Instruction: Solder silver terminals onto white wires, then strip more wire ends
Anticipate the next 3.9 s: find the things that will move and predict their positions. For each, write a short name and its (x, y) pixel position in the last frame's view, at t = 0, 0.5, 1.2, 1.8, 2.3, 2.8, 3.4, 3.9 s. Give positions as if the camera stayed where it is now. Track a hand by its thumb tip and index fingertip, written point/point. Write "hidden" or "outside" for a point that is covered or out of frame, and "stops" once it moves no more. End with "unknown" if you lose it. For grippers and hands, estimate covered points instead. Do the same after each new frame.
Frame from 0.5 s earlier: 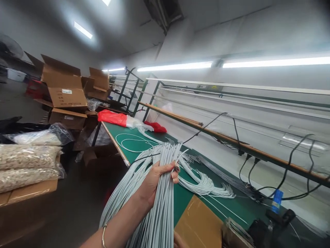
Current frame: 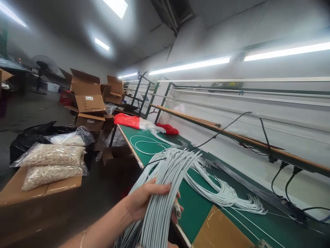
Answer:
bundle of white wires: (160, 210) (166, 200) (173, 201) (177, 204) (178, 205) (175, 207) (189, 209) (191, 209)
left hand: (175, 187)/(180, 196) (173, 183)/(180, 195) (186, 190)/(190, 186) (187, 189)/(186, 182) (190, 190)/(185, 193) (185, 188)/(189, 194) (187, 187)/(186, 186) (194, 194)/(189, 189)

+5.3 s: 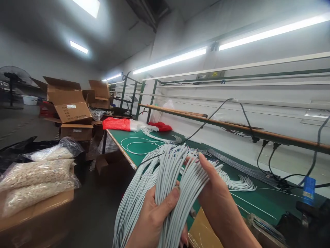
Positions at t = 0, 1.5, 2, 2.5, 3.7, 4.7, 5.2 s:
bundle of white wires: (176, 200) (183, 204) (182, 204) (180, 204) (177, 207) (181, 208) (176, 201)
right hand: (193, 156)/(186, 158) (178, 176)/(180, 169) (178, 174)/(182, 174) (180, 164)/(184, 166) (170, 178)/(175, 170) (180, 174)/(185, 164) (174, 160)/(177, 159)

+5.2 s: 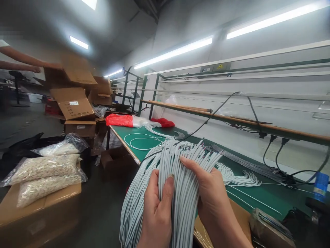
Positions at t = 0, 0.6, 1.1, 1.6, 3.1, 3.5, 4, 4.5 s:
bundle of white wires: (181, 196) (181, 197) (181, 197) (179, 200) (184, 203) (181, 201) (182, 202) (187, 200)
left hand: (172, 173)/(162, 164) (169, 174)/(163, 166) (168, 170)/(162, 163) (165, 175)/(160, 167) (172, 176)/(171, 176) (163, 179)/(158, 175) (164, 177)/(160, 175) (171, 173)/(165, 171)
right hand: (179, 156)/(182, 155) (176, 166)/(178, 156) (177, 152)/(176, 152) (175, 163)/(177, 159) (180, 156)/(178, 157) (174, 164)/(173, 158) (173, 168)/(175, 159) (179, 158)/(179, 156)

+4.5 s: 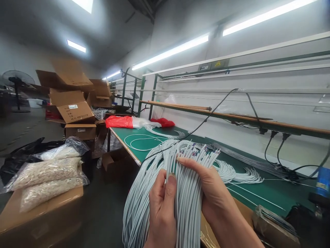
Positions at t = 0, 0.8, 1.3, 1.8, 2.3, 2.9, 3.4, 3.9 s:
bundle of white wires: (187, 200) (178, 203) (177, 199) (180, 199) (177, 204) (179, 200) (175, 205) (175, 205)
left hand: (170, 173)/(165, 171) (162, 179)/(155, 174) (165, 171)/(161, 164) (176, 165)/(179, 166) (171, 172)/(174, 182) (169, 168)/(170, 184) (172, 167)/(164, 181) (172, 163)/(165, 182)

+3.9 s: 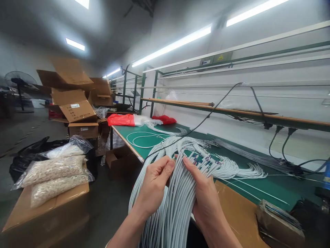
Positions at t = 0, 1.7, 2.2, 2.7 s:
bundle of white wires: (179, 200) (174, 217) (207, 237) (218, 209)
left hand: (175, 159)/(169, 178) (187, 173)/(186, 173) (219, 214)/(220, 203) (245, 232)/(241, 223)

